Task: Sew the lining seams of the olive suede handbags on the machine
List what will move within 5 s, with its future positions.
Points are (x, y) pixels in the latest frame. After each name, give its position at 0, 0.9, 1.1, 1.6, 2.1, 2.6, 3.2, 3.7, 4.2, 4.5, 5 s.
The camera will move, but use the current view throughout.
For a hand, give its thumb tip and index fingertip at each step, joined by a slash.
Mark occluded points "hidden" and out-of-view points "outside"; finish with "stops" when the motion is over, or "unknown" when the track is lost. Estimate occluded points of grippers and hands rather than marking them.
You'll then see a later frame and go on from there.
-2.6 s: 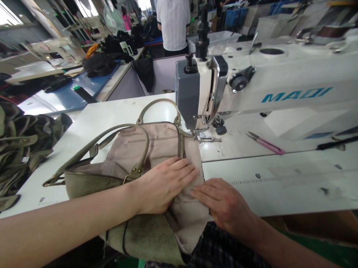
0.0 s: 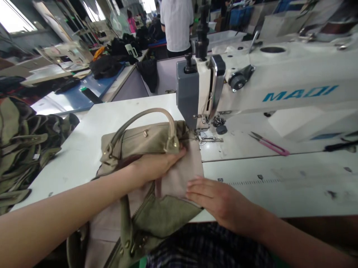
olive suede handbag: (143, 190) (149, 182) (149, 177) (145, 169) (147, 173) (149, 168) (147, 165) (148, 163) (148, 162) (147, 161) (149, 155)
left hand: (171, 162)/(181, 155) (183, 162)/(193, 150) (182, 153)/(192, 142) (198, 192)/(175, 187) (181, 165)/(193, 155) (185, 160)/(192, 157) (186, 206)/(194, 176) (187, 196)/(192, 190) (183, 191)/(196, 173) (184, 192)/(196, 178) (188, 181)/(199, 173)
right hand: (200, 200)/(184, 198) (214, 180)/(195, 177) (207, 170)/(193, 168) (204, 171)/(188, 169) (203, 191)/(197, 198) (207, 178)/(197, 182) (208, 185)/(199, 189) (208, 176)/(195, 178) (203, 174)/(197, 177) (209, 185)/(195, 183) (214, 185)/(197, 179)

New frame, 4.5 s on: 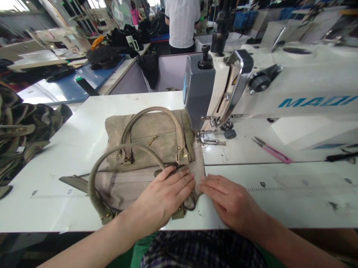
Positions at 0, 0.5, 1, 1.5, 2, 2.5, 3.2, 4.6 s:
olive suede handbag: (145, 162) (148, 156) (151, 150) (152, 146) (152, 131) (152, 123) (106, 184) (70, 196)
pink thread snips: (273, 151) (273, 151) (273, 151) (273, 151) (273, 151) (273, 151) (273, 151) (265, 162)
left hand: (184, 197)/(197, 183) (188, 185)/(200, 177) (187, 184)/(199, 178) (188, 177)/(200, 171) (188, 153)/(197, 148) (177, 141)/(189, 132) (164, 137)/(157, 153) (132, 167)/(140, 159)
right hand: (212, 192)/(196, 188) (217, 192)/(198, 184) (215, 186)/(200, 181) (216, 176)/(198, 169) (211, 164)/(197, 150) (213, 165)/(200, 154) (178, 167)/(172, 138) (257, 162)/(260, 167)

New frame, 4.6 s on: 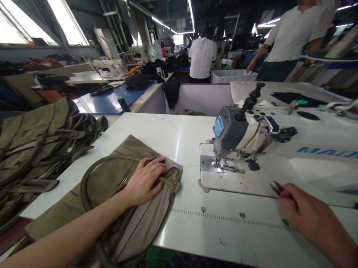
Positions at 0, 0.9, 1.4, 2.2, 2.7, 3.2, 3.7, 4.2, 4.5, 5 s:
olive suede handbag: (115, 197) (121, 193) (122, 208) (141, 206) (142, 208) (139, 209) (138, 209) (139, 209) (137, 210) (136, 212)
pink thread snips: (286, 196) (268, 182) (296, 181) stops
left hand: (161, 180)/(167, 173) (147, 148)/(147, 137) (150, 161)/(142, 165) (184, 175)/(189, 164) (186, 173)/(183, 174) (178, 177)/(194, 167) (178, 178)/(194, 167) (177, 178)/(194, 164) (177, 179)/(194, 165) (178, 179)/(194, 168)
right hand: (278, 194)/(281, 200) (258, 198)/(256, 182) (156, 253)/(140, 236) (184, 233)/(174, 233) (205, 229)/(189, 216) (193, 216)/(188, 224) (192, 214)/(185, 223) (203, 214)/(191, 194) (201, 216)/(186, 202) (194, 215)/(186, 215)

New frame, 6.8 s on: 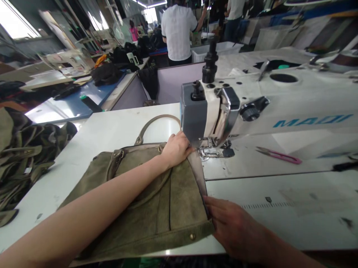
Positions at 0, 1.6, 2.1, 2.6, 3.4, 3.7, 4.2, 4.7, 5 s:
olive suede handbag: (144, 201) (148, 189) (143, 182) (134, 221) (145, 220) (143, 213) (145, 215) (146, 188) (145, 169)
left hand: (192, 148)/(191, 145) (189, 140)/(192, 140) (188, 170)/(197, 168) outside (181, 244)/(204, 218) (176, 218)/(201, 194) (201, 219)/(208, 200) (199, 206)/(201, 184) (187, 173)/(170, 171)
right hand: (209, 226)/(198, 230) (209, 210)/(198, 219) (201, 210)/(195, 210) (218, 233)/(196, 223) (216, 255)/(201, 246) (216, 259)/(199, 244) (225, 254)/(208, 246) (217, 214)/(204, 215) (211, 189)/(200, 192)

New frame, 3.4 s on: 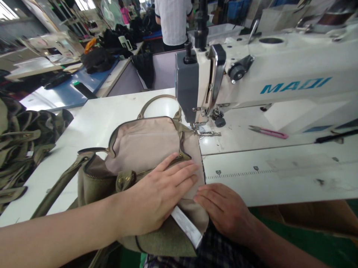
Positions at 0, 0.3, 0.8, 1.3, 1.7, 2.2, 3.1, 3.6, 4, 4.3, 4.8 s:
olive suede handbag: (145, 182) (143, 178) (145, 180) (146, 159) (143, 144) (144, 143) (140, 166) (140, 166) (141, 162) (143, 152) (142, 148)
left hand: (177, 199)/(198, 180) (173, 183)/(196, 164) (195, 181)/(202, 169) (193, 171)/(196, 157) (183, 146)/(168, 147) (190, 191)/(189, 186) (169, 166)/(192, 146) (172, 167)/(193, 147) (171, 163)/(193, 145) (170, 154)/(191, 138) (199, 183)/(183, 180)
right hand: (206, 205)/(194, 202) (206, 208)/(193, 201) (215, 205)/(200, 202) (209, 176)/(198, 180) (205, 160)/(195, 164) (202, 150)/(190, 149) (202, 158)/(192, 152) (201, 152)/(194, 155) (204, 152)/(195, 153) (203, 146)/(191, 145) (205, 168)/(188, 158)

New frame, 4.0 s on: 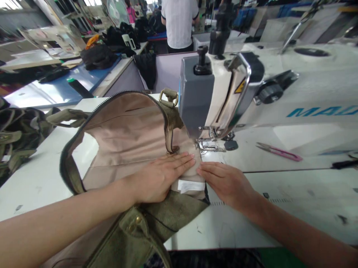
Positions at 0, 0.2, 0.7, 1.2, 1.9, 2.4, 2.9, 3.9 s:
olive suede handbag: (131, 182) (135, 169) (134, 168) (132, 184) (133, 186) (136, 173) (136, 178) (142, 142)
left hand: (168, 183)/(195, 162) (168, 171)/(193, 153) (202, 222)/(181, 210) (198, 266)/(214, 224) (182, 178)/(196, 163) (190, 187)/(191, 178) (160, 216)/(188, 201) (175, 173)/(187, 166)
right hand: (207, 174)/(196, 173) (206, 166)/(192, 163) (208, 196)/(189, 183) (201, 226)/(195, 231) (203, 220)/(196, 228) (205, 200)/(198, 201) (206, 211)/(195, 210) (208, 178)/(193, 170)

